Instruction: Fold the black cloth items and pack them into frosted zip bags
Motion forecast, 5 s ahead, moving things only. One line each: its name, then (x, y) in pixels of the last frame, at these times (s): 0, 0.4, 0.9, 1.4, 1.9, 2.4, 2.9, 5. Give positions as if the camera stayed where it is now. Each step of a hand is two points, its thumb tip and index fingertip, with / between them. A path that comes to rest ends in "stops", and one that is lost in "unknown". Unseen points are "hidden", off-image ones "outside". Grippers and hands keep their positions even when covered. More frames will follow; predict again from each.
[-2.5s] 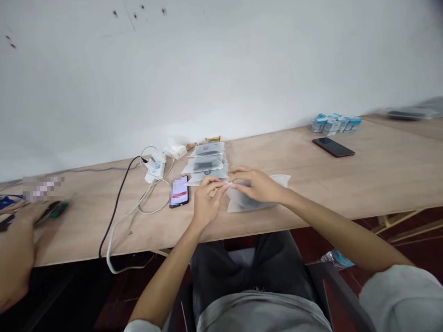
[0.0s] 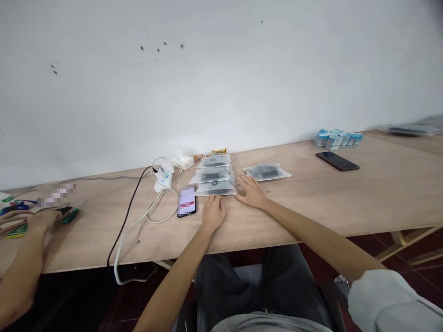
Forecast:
frosted zip bag with round logo: (215, 188) (213, 188) (227, 198) (242, 193) (252, 191) (247, 194) (244, 204) (227, 198)
left hand: (221, 203)/(224, 201) (220, 203)/(223, 198) (239, 210)/(238, 211) (244, 201)/(245, 202) (244, 195)/(245, 195) (228, 210)/(229, 212) (231, 196)/(229, 199) (205, 182)/(207, 187)
right hand: (236, 195)/(236, 187) (233, 192)/(230, 192) (249, 206)/(245, 208) (259, 195)/(255, 198) (264, 192)/(257, 193) (268, 184)/(261, 185) (261, 202)/(258, 205) (263, 190)/(259, 187)

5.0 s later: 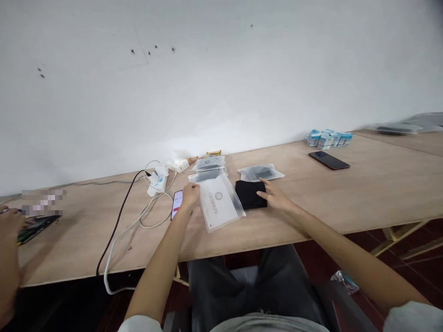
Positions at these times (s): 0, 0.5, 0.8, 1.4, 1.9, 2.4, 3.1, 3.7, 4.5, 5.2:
frosted zip bag with round logo: (220, 201) (216, 203) (205, 201) (208, 203) stops
black cloth: (250, 194) (266, 197) (274, 197) (263, 199) (267, 196) (268, 197) (275, 211) (269, 191) (269, 197) (267, 197)
left hand: (199, 185)/(201, 190) (214, 191)/(209, 188) (223, 210)/(219, 205) (248, 212)/(244, 199) (245, 196)/(243, 194) (238, 194)/(234, 193) (242, 200)/(240, 198) (230, 177)/(228, 175) (255, 208)/(250, 210) (254, 207)/(249, 196)
right hand: (256, 191)/(252, 189) (272, 192)/(275, 195) (281, 194)/(279, 194) (267, 187)/(264, 190) (281, 199)/(281, 196) (277, 192)/(275, 190) (289, 191)/(288, 193) (291, 171)/(288, 169) (285, 197)/(284, 202) (277, 196)/(274, 189)

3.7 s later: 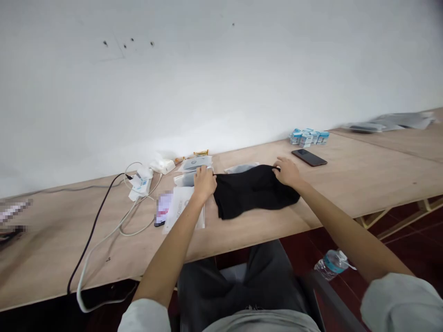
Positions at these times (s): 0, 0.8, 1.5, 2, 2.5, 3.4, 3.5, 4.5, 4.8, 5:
black cloth: (255, 190) (253, 197) (253, 196) (254, 197) (253, 196) (255, 207) (254, 207) (255, 204) (246, 202) (249, 203)
left hand: (215, 178)/(214, 176) (239, 208)/(236, 210) (240, 207)/(235, 197) (236, 230)/(235, 219) (226, 212)/(226, 214) (221, 221)/(223, 228) (220, 212)/(222, 218) (220, 210)/(217, 211) (219, 187)/(215, 191) (234, 197)/(230, 188)
right hand: (274, 170)/(272, 168) (269, 196)/(269, 201) (262, 194)/(260, 188) (276, 218)/(269, 209) (276, 201)/(278, 204) (288, 214)/(281, 215) (284, 205)/(279, 206) (271, 198)/(270, 194) (281, 187)/(279, 184) (265, 198)/(260, 190)

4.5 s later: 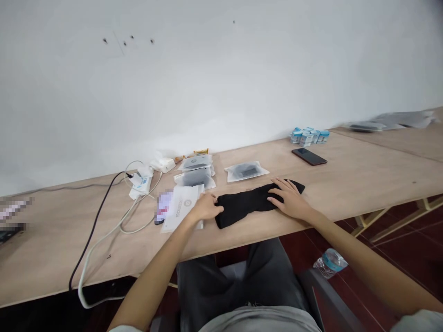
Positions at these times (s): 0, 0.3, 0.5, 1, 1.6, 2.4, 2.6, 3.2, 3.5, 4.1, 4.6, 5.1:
frosted zip bag with round logo: (183, 206) (183, 206) (183, 206) (183, 206) (183, 206) (182, 206) (182, 206) (229, 197) (222, 195) (227, 195) stops
black cloth: (254, 202) (245, 200) (248, 201) (249, 199) (257, 194) (245, 204) (245, 203) (277, 201) (277, 201) (273, 203) (268, 197) (257, 201)
left hand: (220, 208)/(217, 209) (219, 185)/(215, 189) (233, 195)/(230, 186) unknown
right hand: (271, 197)/(269, 193) (280, 185)/(278, 183) (264, 196)/(259, 189) (251, 203)/(247, 199) (276, 186)/(271, 183) (241, 208)/(236, 198) (235, 211)/(230, 197) (249, 212)/(238, 210) (233, 208)/(232, 205) (259, 213)/(250, 195) (272, 208)/(264, 195) unknown

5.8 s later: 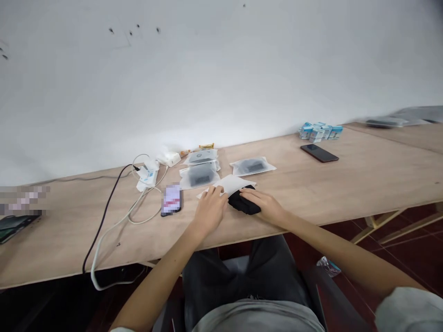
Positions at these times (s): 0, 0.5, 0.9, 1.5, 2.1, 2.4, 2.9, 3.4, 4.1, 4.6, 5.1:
frosted zip bag with round logo: (228, 186) (216, 184) (216, 185) (220, 189) (232, 200) (229, 199) (234, 199) (235, 199) (242, 199) (240, 200) (242, 196)
black cloth: (244, 201) (236, 201) (229, 197) (232, 203) (237, 211) (240, 204) (240, 197) (240, 197) hidden hidden hidden
left hand: (226, 200)/(227, 201) (228, 201)/(231, 201) (217, 201)/(221, 200) (214, 210)/(218, 208) (215, 223)/(218, 219) (221, 207)/(224, 208) (212, 196)/(211, 199) (217, 192)/(219, 196) (218, 194)/(218, 193) (221, 193)/(223, 192) (219, 191)/(222, 193)
right hand: (251, 205)/(237, 196) (241, 202)/(228, 197) (234, 200)/(220, 189) unknown

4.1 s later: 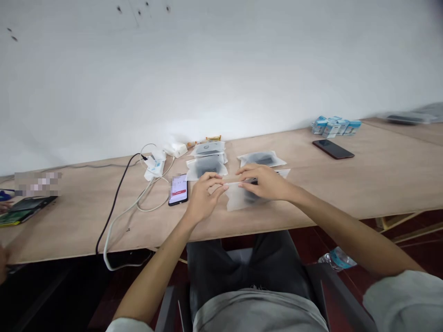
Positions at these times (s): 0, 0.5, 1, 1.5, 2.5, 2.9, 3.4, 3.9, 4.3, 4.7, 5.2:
frosted zip bag with round logo: (253, 192) (251, 192) (253, 189) (239, 170) (266, 181) (266, 169) stops
frosted zip bag with black cloth inside: (207, 166) (207, 166) (207, 166) (207, 166) (207, 166) (207, 166) (199, 160) (200, 162) (205, 168) (208, 172) (216, 172)
left hand: (227, 185)/(227, 185) (231, 185)/(232, 184) (228, 183)/(231, 184) (204, 165)/(207, 167) (234, 189)/(232, 188) (209, 181)/(208, 178) (204, 182)/(203, 180) (219, 181)/(224, 183) (228, 184)/(231, 186) (234, 184)/(237, 183) (207, 194)/(208, 194)
right hand: (240, 184)/(240, 187) (236, 184)/(234, 188) (241, 183)/(238, 186) (273, 157)/(269, 158) (256, 186)/(261, 172) (256, 172)/(261, 161) (222, 172)/(224, 173) (229, 173)/(231, 177) (242, 179)/(241, 183) (243, 179)/(240, 184) (246, 166)/(241, 168)

